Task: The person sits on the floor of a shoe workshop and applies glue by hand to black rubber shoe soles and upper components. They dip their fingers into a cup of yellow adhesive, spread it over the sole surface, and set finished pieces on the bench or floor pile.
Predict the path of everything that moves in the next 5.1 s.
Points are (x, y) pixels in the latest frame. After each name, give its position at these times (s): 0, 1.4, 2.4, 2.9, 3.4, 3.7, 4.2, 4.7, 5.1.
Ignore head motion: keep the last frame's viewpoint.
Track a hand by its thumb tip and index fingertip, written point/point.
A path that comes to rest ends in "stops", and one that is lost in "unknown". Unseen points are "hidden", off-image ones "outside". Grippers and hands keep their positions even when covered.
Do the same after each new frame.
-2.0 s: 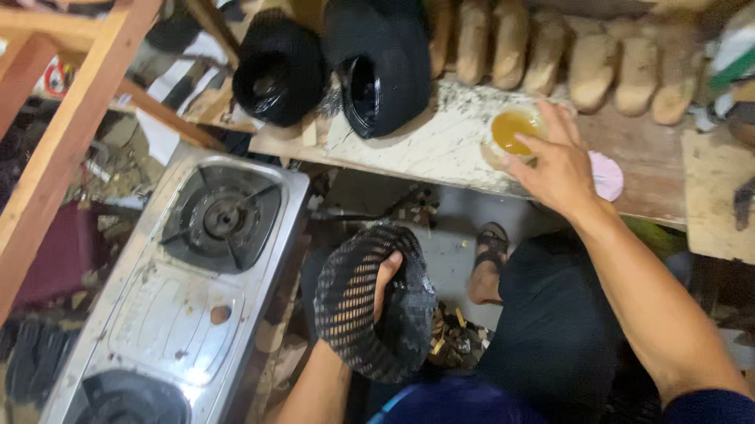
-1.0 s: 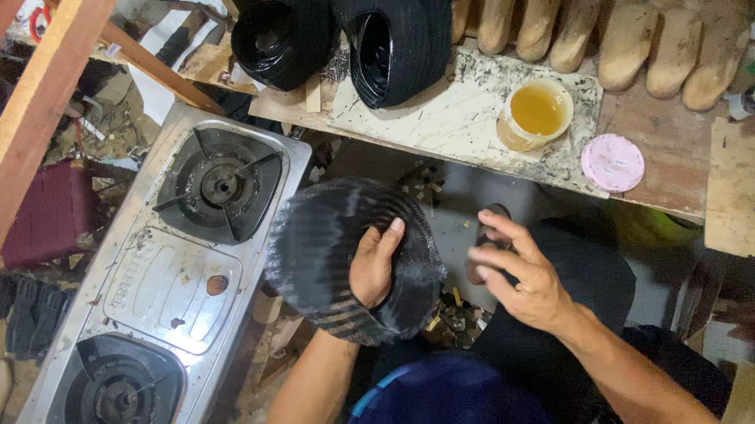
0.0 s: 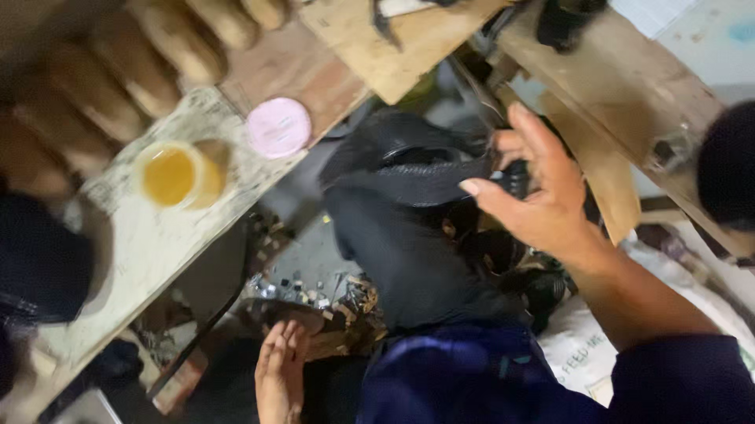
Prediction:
black mesh shoe upper: (419, 163) (454, 222) (461, 206) hidden hidden hidden hidden hidden hidden
black mesh shoe upper: (38, 259) (38, 259) (38, 259) (38, 259) (15, 242) outside outside outside (285, 420)
left hand: (277, 337)/(284, 320) (308, 335)/(306, 326) (135, 323)/(110, 317) (70, 318)/(56, 311) (101, 304)/(89, 296) outside/(11, 418) (244, 359)/(222, 376) (243, 350)/(252, 339) (245, 338)/(262, 325)
right hand: (468, 190)/(513, 113) (448, 263)/(430, 248) (457, 212)/(466, 190) (448, 150)/(455, 128) (413, 165)/(404, 142) (392, 186)/(378, 162) (219, 196)/(196, 166) (263, 254)/(257, 241) (293, 303)/(250, 323)

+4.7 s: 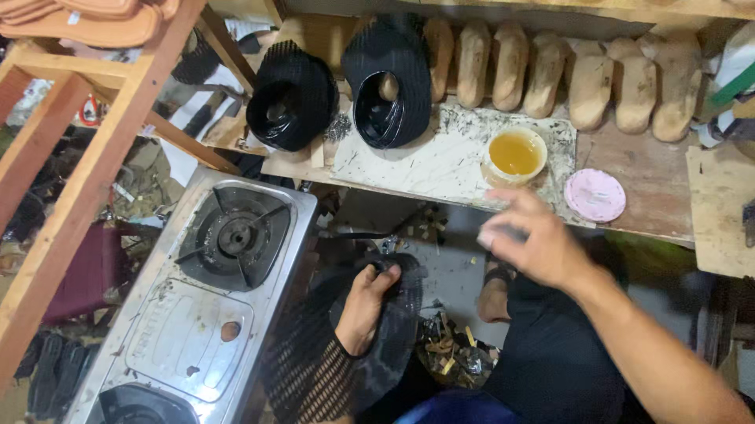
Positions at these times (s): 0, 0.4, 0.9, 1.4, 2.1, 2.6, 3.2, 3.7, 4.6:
black mesh shoe upper: (344, 339) (387, 339) (394, 343) (391, 305) (398, 323) (412, 319) (385, 289) (402, 313) (406, 291)
left hand: (394, 270)/(401, 270) (425, 270)/(439, 275) (424, 265)/(434, 265) (384, 254)/(387, 247) (407, 245)/(410, 236) (416, 251)/(424, 237) (362, 228)/(368, 222) (386, 229)/(391, 222) (386, 228)/(395, 215)
right hand: (488, 241)/(491, 230) (475, 288)/(450, 268) (476, 278)/(453, 273) (498, 192)/(503, 164) (461, 272)/(448, 248) (469, 272)/(440, 258) (484, 187)/(498, 152) (456, 254)/(446, 229) (441, 268)/(433, 228)

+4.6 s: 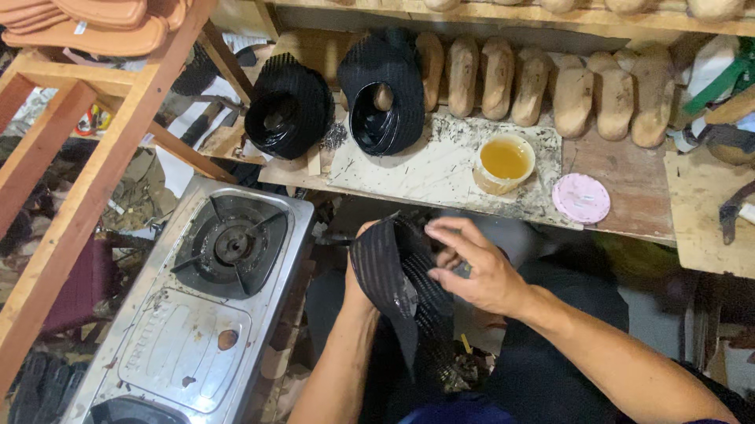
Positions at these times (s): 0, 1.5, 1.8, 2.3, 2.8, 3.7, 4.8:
black mesh shoe upper: (403, 294) (399, 307) (394, 309) (406, 277) (406, 296) (408, 296) (395, 297)
left hand: (384, 233)/(391, 219) (402, 242)/(404, 235) (409, 257)/(411, 235) (409, 227)/(413, 231) (434, 261)/(448, 269) (434, 259)/(449, 259) (412, 243)/(414, 266)
right hand: (439, 270)/(429, 231) (451, 270)/(431, 246) (464, 275)/(437, 261) (444, 269)/(447, 219) (487, 186)/(501, 153) (482, 278)/(471, 249) (475, 291)/(462, 261)

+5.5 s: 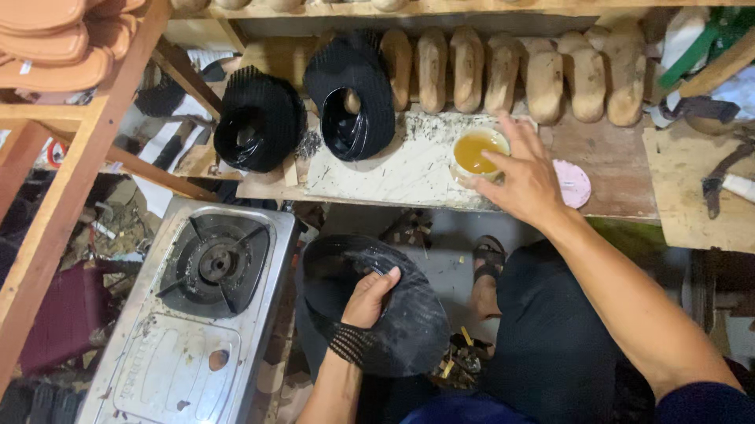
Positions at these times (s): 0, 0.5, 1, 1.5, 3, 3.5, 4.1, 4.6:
black mesh shoe upper: (375, 304) (388, 303) (388, 301) (375, 301) (386, 319) (373, 313) (362, 321) (376, 335)
left hand: (397, 268)/(408, 281) (414, 269)/(426, 282) (409, 263)/(418, 283) (393, 257)/(409, 267) (409, 290)/(421, 298) (411, 282)/(421, 277) (406, 297)/(421, 285) (423, 317)/(438, 294)
right hand: (472, 186)/(480, 157) (459, 285)/(434, 266) (466, 284)/(437, 271) (450, 292)/(437, 250) (464, 264)/(427, 257) (448, 243)/(439, 215) (477, 222)/(476, 210) (465, 296)/(433, 285)

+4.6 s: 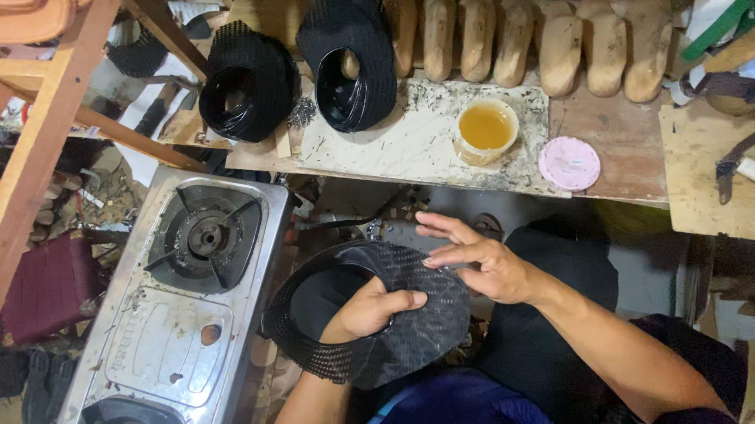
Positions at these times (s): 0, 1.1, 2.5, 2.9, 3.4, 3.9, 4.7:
black mesh shoe upper: (370, 313) (355, 302) (389, 304) (386, 307) (387, 300) (391, 290) (396, 298)
left hand: (418, 297)/(434, 273) (396, 267)/(408, 252) (397, 260)/(405, 236) (396, 262)/(407, 243) (389, 252)/(393, 239) (392, 252)/(396, 250) (403, 266)/(424, 253)
right hand: (462, 277)/(429, 266) (465, 278)/(444, 273) (448, 251)/(428, 231) (456, 236)/(431, 218) (431, 270)/(433, 210) (470, 157)/(484, 123) (447, 247)/(423, 228)

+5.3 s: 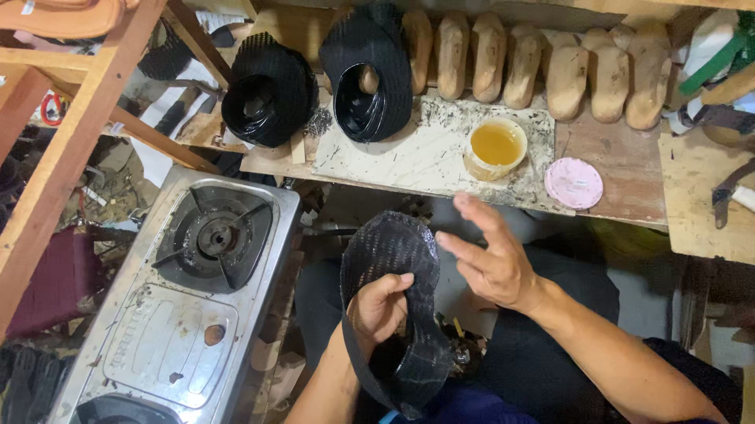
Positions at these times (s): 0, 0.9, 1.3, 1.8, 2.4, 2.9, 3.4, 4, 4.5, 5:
black mesh shoe upper: (396, 309) (395, 296) (402, 305) (401, 302) (395, 289) (394, 292) (409, 297) (394, 289) (397, 284) (386, 282)
left hand: (407, 275)/(429, 263) (402, 264)/(407, 249) (417, 276)/(425, 258) (411, 270)/(418, 252) (415, 269)/(424, 265) (410, 268)/(420, 269) (428, 274)/(440, 265) (414, 264)/(423, 254) (411, 256)/(418, 254) (396, 261)/(398, 254)
right hand: (462, 250)/(437, 235) (464, 253)/(459, 236) (458, 265)/(436, 248) (462, 268)/(439, 262) (447, 244)/(441, 205) (488, 185)/(496, 180) (459, 264)/(440, 245) (466, 284)/(443, 272) (436, 293)/(433, 243) (485, 181)/(498, 147)

